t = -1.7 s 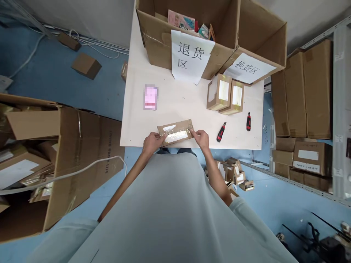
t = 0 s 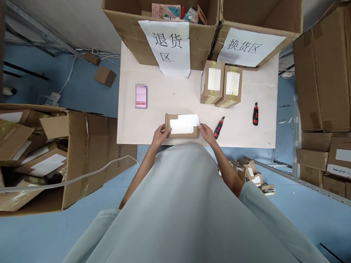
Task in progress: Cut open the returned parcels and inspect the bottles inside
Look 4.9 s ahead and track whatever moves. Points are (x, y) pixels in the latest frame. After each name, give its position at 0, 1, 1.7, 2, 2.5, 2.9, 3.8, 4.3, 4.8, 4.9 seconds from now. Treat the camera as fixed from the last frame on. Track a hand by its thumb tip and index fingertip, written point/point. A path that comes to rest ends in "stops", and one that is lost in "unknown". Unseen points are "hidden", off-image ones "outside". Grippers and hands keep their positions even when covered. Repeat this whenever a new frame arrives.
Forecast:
worn taped cardboard parcel: (183, 126) (184, 124) (195, 119) (191, 119) (170, 122) (180, 121) stops
cardboard parcel with white label: (212, 83) (212, 83) (212, 83) (212, 83) (212, 83) (212, 83) (212, 83) (212, 81) (219, 76) (218, 77)
cardboard parcel with white label: (231, 87) (231, 87) (231, 87) (231, 87) (231, 87) (231, 87) (231, 87) (231, 83) (238, 76) (238, 78)
left hand: (171, 128)/(167, 124) (169, 123)/(168, 123) (193, 130)/(194, 123) (185, 130)/(182, 120) (155, 126)/(155, 126) (163, 125)/(165, 125) (186, 102)/(184, 96) (203, 94)/(203, 88) (211, 90)/(212, 84) (201, 92)/(202, 86)
right hand: (197, 125)/(198, 125) (197, 121)/(199, 125) (212, 121)/(212, 125) (205, 121)/(206, 125) (173, 123)/(177, 125) (190, 117)/(194, 122) (225, 98)/(232, 96) (227, 94)/(237, 96) (235, 90)/(246, 93) (231, 98)/(242, 100)

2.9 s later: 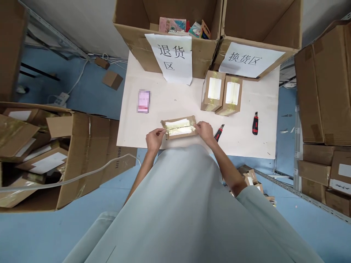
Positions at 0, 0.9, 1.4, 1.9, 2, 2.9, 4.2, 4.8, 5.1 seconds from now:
worn taped cardboard parcel: (179, 128) (180, 126) (180, 126) (180, 126) (180, 126) (187, 127) stops
red and black utility knife: (219, 133) (219, 133) (219, 133) (219, 133) (219, 133) (208, 123) (191, 128) (211, 128) (209, 132)
cardboard parcel with white label: (213, 91) (213, 91) (214, 90) (220, 86) stops
cardboard parcel with white label: (231, 96) (231, 96) (231, 93) (238, 86) stops
left hand: (163, 131)/(164, 131) (186, 110)/(185, 103) (204, 102)/(204, 96) (211, 99)/(213, 93) (202, 100)/(203, 94) (173, 131)/(172, 128) stops
right hand: (190, 124)/(194, 129) (225, 107)/(232, 105) (227, 103)/(238, 105) (235, 99)/(246, 102) (231, 107)/(242, 109) (205, 123)/(205, 123) (195, 129)/(196, 129) (211, 129)/(211, 128) (209, 132)/(206, 129)

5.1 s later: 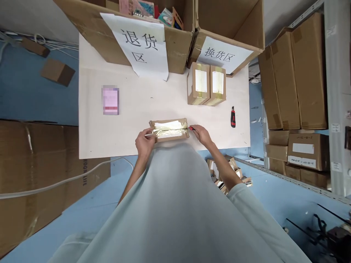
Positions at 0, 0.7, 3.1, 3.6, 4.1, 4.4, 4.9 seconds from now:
worn taped cardboard parcel: (169, 130) (161, 130) (177, 123) stops
red and black utility knife: (192, 130) (184, 127) (169, 136) (171, 135) (173, 135) (174, 134) (193, 120)
left hand: (154, 135)/(153, 129) (145, 139)/(143, 130) (164, 122)/(162, 119) (164, 123)/(162, 120) (162, 124)/(159, 121) (162, 122)/(160, 117) (179, 141)/(159, 116)
right hand: (193, 130)/(189, 127) (182, 126)/(180, 127) (174, 141)/(171, 133) unknown

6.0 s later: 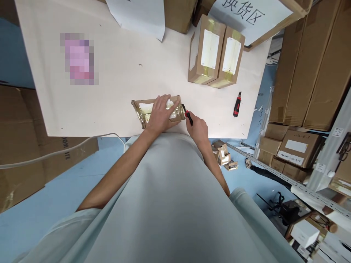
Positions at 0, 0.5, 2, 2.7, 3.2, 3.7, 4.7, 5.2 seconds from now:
worn taped cardboard parcel: (158, 111) (157, 111) (160, 103) (159, 105) (159, 106) (154, 104) (170, 113) (175, 114)
red and black utility knife: (188, 115) (186, 117) (196, 111) (185, 111) (183, 110) (187, 118) (192, 115) (169, 118)
left hand: (179, 121)/(180, 102) (180, 120)/(179, 100) (186, 118)/(179, 85) (184, 114)/(178, 87) (183, 112)/(177, 88) (180, 116)/(170, 87) (154, 118)/(150, 111) (156, 116)/(155, 111)
right hand: (188, 119)/(185, 114) (187, 121)/(186, 119) (193, 113)/(191, 109) (184, 115)/(184, 108) (185, 114)/(184, 113) (188, 122)/(185, 120) (190, 115)/(190, 115) (173, 120)/(172, 116)

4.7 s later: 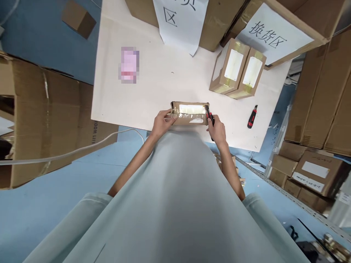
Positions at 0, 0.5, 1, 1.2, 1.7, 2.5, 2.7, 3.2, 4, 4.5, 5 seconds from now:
worn taped cardboard parcel: (190, 114) (194, 116) (193, 116) (193, 116) (189, 118) (179, 115) stops
red and black utility knife: (211, 118) (191, 117) (187, 116) (209, 117) (213, 122) (205, 121) (211, 120) (213, 119) (211, 132) stops
left hand: (177, 116)/(173, 110) (178, 115)/(177, 111) (177, 114)/(178, 112) (177, 114)/(177, 111) (172, 113)/(173, 111) (160, 113)/(161, 109) (160, 113)/(162, 109) (161, 113)/(163, 109) (177, 121)/(178, 115) stops
right hand: (209, 118)/(208, 118) (193, 119)/(192, 117) (192, 117)/(191, 118) (210, 118)/(208, 119) (219, 124)/(215, 122) (209, 122)/(205, 120) (208, 120)/(203, 120) (213, 122)/(211, 117) (195, 116)/(193, 109) (196, 115)/(192, 105) (196, 117)/(193, 105)

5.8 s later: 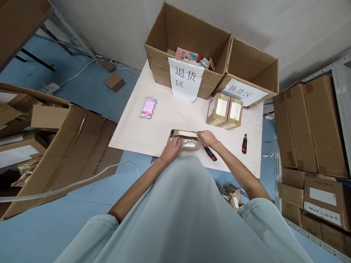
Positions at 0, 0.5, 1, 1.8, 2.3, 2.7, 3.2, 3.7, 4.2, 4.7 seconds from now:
red and black utility knife: (210, 152) (207, 150) (206, 149) (203, 153) (202, 153) (204, 155) (204, 151) (208, 154) (204, 151) (201, 148)
left hand: (181, 147)/(185, 140) (187, 150)/(191, 143) (184, 150)/(189, 146) (183, 151)/(188, 144) (184, 151)/(189, 144) (185, 150)/(188, 144) (185, 151)/(188, 145) (192, 145)/(195, 132) (186, 140)/(193, 136) (191, 141)/(195, 137)
right hand: (197, 137)/(198, 137) (194, 139)/(193, 137) (205, 155)/(205, 150) (198, 156)/(194, 151) (196, 156)/(193, 154) (199, 159)/(195, 156) (198, 154)/(193, 154) (203, 156)/(198, 153) (199, 156)/(196, 149) (195, 152)/(195, 145)

